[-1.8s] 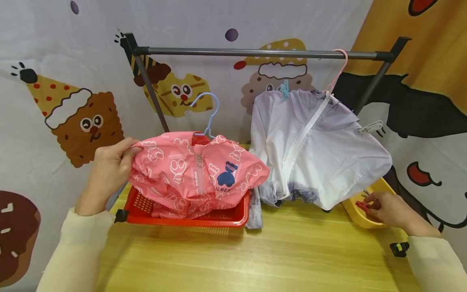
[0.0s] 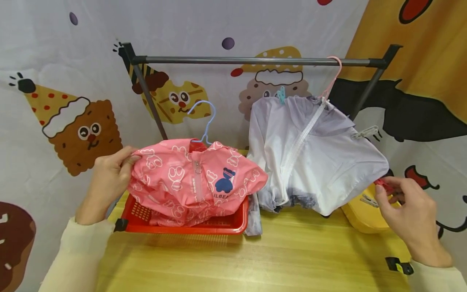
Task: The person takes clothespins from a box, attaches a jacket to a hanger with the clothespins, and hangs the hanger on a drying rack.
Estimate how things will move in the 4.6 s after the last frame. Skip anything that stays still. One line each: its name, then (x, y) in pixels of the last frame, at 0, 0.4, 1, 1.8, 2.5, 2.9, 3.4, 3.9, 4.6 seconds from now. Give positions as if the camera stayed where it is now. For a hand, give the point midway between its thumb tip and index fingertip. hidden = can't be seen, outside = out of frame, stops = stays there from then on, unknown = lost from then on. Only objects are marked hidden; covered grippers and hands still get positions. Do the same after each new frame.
light blue hanger: (206, 134) (205, 134) (205, 133) (205, 133) (206, 134) (207, 134) (208, 134) (208, 133) (220, 115)
red clothespin: (384, 185) (389, 188) (408, 196) (330, 182) (282, 165) (271, 154) (242, 148) (219, 145) (178, 140)
right hand: (384, 186) (388, 182) (412, 189) (330, 182) (282, 165) (272, 153) (244, 148) (219, 151) (175, 143)

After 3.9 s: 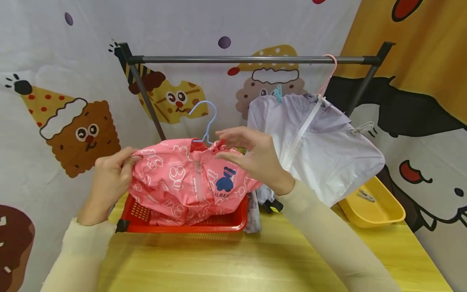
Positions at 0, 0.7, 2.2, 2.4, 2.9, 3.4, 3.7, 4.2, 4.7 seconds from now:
light blue hanger: (207, 133) (219, 115) (219, 131) (219, 132) (215, 130) (215, 127) (214, 129) (211, 134) (211, 135)
red clothespin: (220, 145) (179, 141) (166, 139) (165, 141) (162, 145) (160, 146) stops
right hand: (220, 151) (176, 144) (158, 141) (159, 142) (162, 145) (184, 150) (203, 157) (240, 166) (272, 174)

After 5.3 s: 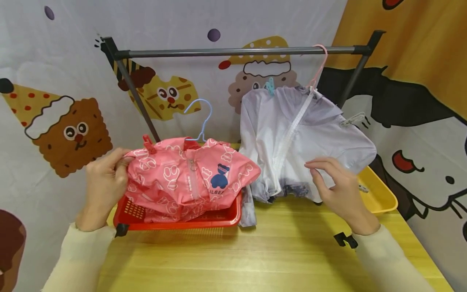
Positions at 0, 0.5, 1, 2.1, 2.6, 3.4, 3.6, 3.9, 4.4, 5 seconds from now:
gray clothespin: (363, 187) (363, 187) (363, 187) (360, 186) (358, 196) (362, 189) (364, 186) (367, 183) (376, 164) (377, 166)
right hand: (311, 170) (342, 171) (377, 171) (357, 189) (359, 198) (362, 191) (363, 191) (368, 184) (380, 166) (381, 163)

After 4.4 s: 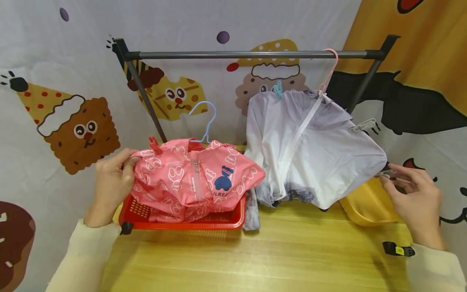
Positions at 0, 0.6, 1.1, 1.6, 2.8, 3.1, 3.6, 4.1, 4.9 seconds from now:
gray clothespin: (387, 173) (388, 177) (359, 172) (325, 170) (263, 159) (258, 155) (253, 151) (247, 148) (238, 150)
right hand: (391, 175) (392, 172) (366, 175) (333, 173) (268, 159) (265, 154) (260, 150) (253, 146) (245, 148)

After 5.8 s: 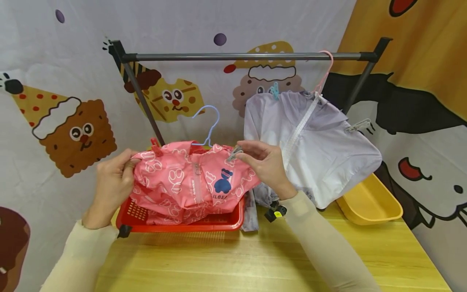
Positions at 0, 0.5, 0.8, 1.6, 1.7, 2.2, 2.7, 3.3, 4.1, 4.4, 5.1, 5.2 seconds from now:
pink patterned jacket: (192, 182) (191, 182) (191, 183) (191, 182) (191, 182) (190, 181) (187, 177) (190, 174) (192, 169) (195, 168) (202, 160) (203, 159)
light blue hanger: (209, 137) (208, 137) (208, 137) (209, 135) (209, 135) (208, 133) (209, 131) (214, 127) (216, 121) (218, 117) (229, 104) (230, 103)
red clothespin: (156, 148) (155, 148) (155, 149) (156, 146) (156, 145) (156, 142) (158, 137) (164, 131) (168, 122) (170, 118) (179, 103) (180, 102)
gray clothespin: (234, 153) (234, 153) (235, 153) (235, 153) (235, 153) (236, 152) (237, 150) (240, 149) (241, 145) (243, 142) (254, 132) (255, 131)
red plastic basket: (182, 200) (182, 200) (182, 200) (182, 200) (182, 200) (182, 200) (182, 200) (182, 200) (182, 194) (181, 193) (179, 191) (177, 191)
left hand: (141, 158) (139, 159) (139, 158) (139, 155) (139, 155) (135, 150) (120, 155) (129, 172) (136, 180) (137, 179) (135, 176) (134, 176)
right hand: (239, 151) (240, 152) (243, 155) (240, 171) (241, 171) (242, 172) (243, 169) (245, 166) (246, 162) (249, 160) (259, 151) (261, 150)

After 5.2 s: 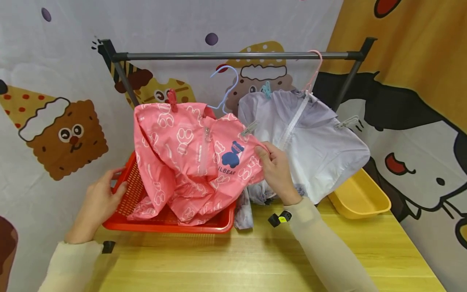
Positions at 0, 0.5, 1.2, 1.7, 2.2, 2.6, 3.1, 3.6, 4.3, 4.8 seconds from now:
pink patterned jacket: (197, 158) (200, 152) (209, 145) (217, 143) (218, 143) (216, 145) (215, 147) (215, 147) (218, 150) (217, 151)
light blue hanger: (223, 101) (232, 93) (244, 86) (254, 83) (255, 83) (255, 83) (254, 83) (255, 83) (253, 83) (251, 85)
red clothespin: (173, 101) (180, 91) (191, 80) (202, 76) (204, 75) (204, 76) (203, 76) (203, 76) (201, 78) (200, 81)
gray clothespin: (249, 129) (256, 124) (268, 118) (278, 114) (280, 114) (279, 113) (278, 114) (279, 114) (278, 115) (275, 116)
red plastic basket: (171, 191) (165, 189) (152, 190) (147, 191) (135, 193) (127, 200) stops
left hand: (125, 177) (116, 176) (97, 179) (90, 180) (77, 184) (65, 195) (63, 194) (116, 183) (167, 176) (168, 178)
right hand: (255, 148) (262, 144) (272, 138) (280, 135) stops

